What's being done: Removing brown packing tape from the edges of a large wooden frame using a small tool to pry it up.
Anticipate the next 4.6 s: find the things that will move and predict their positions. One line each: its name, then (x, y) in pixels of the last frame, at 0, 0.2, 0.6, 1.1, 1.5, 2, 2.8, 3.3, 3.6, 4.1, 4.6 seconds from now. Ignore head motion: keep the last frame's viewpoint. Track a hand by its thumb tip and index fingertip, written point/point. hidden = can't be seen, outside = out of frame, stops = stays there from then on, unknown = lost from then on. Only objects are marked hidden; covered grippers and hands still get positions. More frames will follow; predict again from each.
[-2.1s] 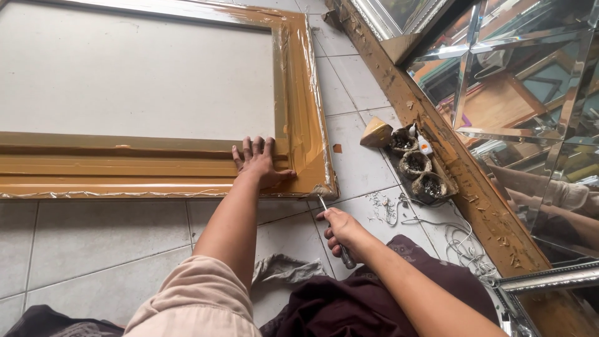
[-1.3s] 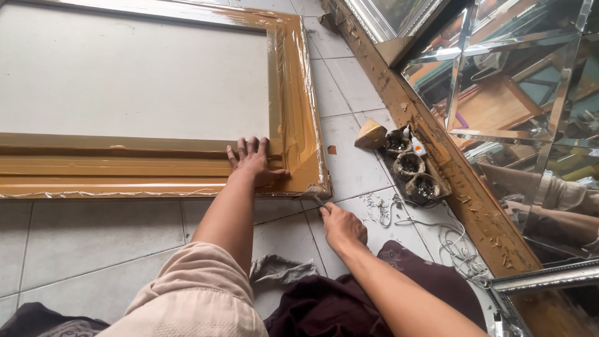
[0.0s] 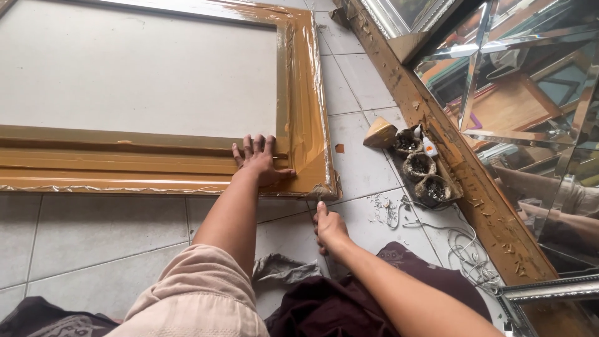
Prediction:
red-handled screwdriver: (323, 225) (324, 204) (322, 228) (340, 181) (322, 186) (317, 172) (381, 176) (334, 178) (329, 185) (348, 174) (313, 189)
cardboard corner protector: (327, 193) (327, 193) (327, 193) (327, 193) (327, 193) (327, 193) (327, 193) (327, 190) (322, 195) (333, 186) (276, 195)
left hand: (293, 173)/(271, 138) (292, 171)/(270, 138) (292, 171)/(270, 138) (291, 172)/(270, 140) (292, 172)/(270, 140) (291, 173)/(270, 140) (279, 184)/(274, 166) (237, 200)/(224, 183) (259, 227)/(253, 209) (278, 196)/(270, 206) (253, 187)/(260, 198)
right hand: (324, 202)/(314, 224) (324, 201)/(324, 220) (324, 192)/(317, 215) (327, 194)/(334, 192) (318, 196)/(319, 197) (309, 176)/(311, 186) (371, 185)/(375, 190) (330, 193)/(329, 175) (329, 197)/(327, 194) (326, 177)/(331, 178) (283, 191)/(291, 181)

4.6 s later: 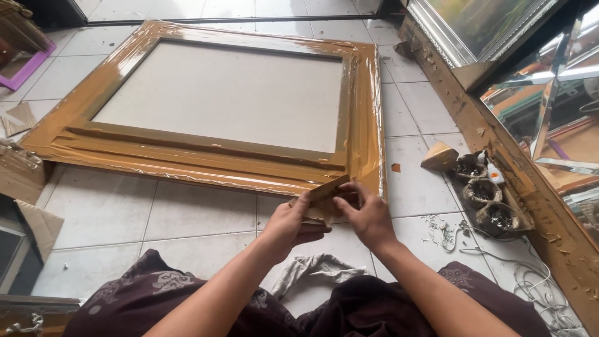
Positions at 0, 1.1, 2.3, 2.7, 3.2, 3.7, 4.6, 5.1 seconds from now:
red-handled screwdriver: (361, 198) (356, 223) (357, 224) (411, 195) (403, 199) (403, 187) (402, 194) (400, 199)
cardboard corner protector: (327, 198) (330, 207) (340, 177) (434, 171) (441, 179) stops
left hand: (306, 191)/(310, 203) (345, 217)/(337, 208) (312, 190)/(306, 220) (283, 184)/(291, 201) (278, 182)/(295, 211) (284, 187)/(313, 203) (296, 193)/(319, 212) (301, 196)/(320, 216)
right hand: (332, 198)/(340, 189) (327, 202)/(334, 209) (346, 187)/(345, 202) (426, 165)/(418, 176) (390, 177)/(390, 176) (400, 192)/(404, 200) (382, 188)/(384, 194) (380, 186)/(381, 188)

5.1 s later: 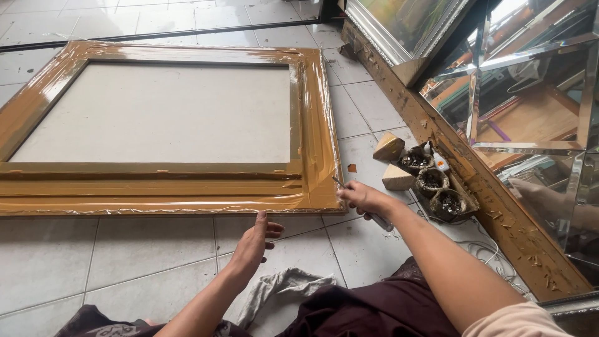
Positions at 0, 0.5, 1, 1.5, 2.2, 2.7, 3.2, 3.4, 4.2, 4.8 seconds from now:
red-handled screwdriver: (361, 203) (367, 209) (361, 210) (364, 217) (360, 220) (358, 222) (350, 225) (342, 215) (359, 185) (340, 189)
left hand: (260, 214)/(284, 230) (270, 223)/(282, 235) (316, 211)/(308, 190) (288, 194)/(269, 168) (313, 194)/(280, 167) (312, 195)/(279, 167) stops
right hand: (340, 193)/(342, 195) (355, 198)/(348, 193) (351, 208)/(350, 206) (357, 210)/(352, 209) (354, 211)/(346, 214) (350, 208)/(345, 216) (349, 211)/(345, 228) (343, 212)/(349, 225) (343, 187)/(350, 190) (334, 193)/(341, 200)

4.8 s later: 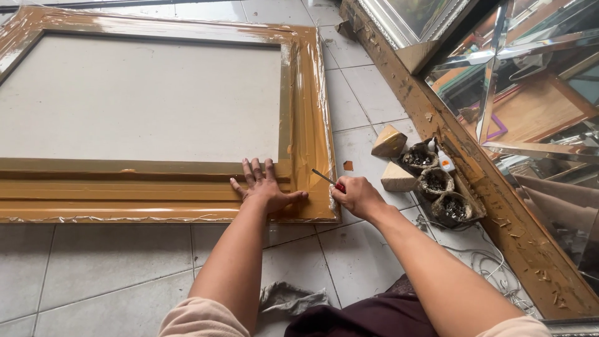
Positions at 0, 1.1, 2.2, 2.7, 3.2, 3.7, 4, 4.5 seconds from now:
red-handled screwdriver: (339, 186) (337, 187) (411, 198) (413, 208) (382, 195) (364, 210) (363, 211) (361, 217)
left hand: (305, 192)/(270, 161) (304, 190)/(269, 161) (304, 189)/(268, 159) (305, 190)/(276, 153) (320, 218)/(328, 201) (325, 226)/(330, 203) (332, 211)/(322, 212) (327, 218)/(319, 220)
right hand: (332, 191)/(339, 197) (332, 193)/(342, 199) (402, 216)/(406, 216) (403, 222)/(415, 226) (381, 203)/(380, 196) (358, 210)/(355, 212) (361, 214)/(358, 217) (362, 217)/(351, 217)

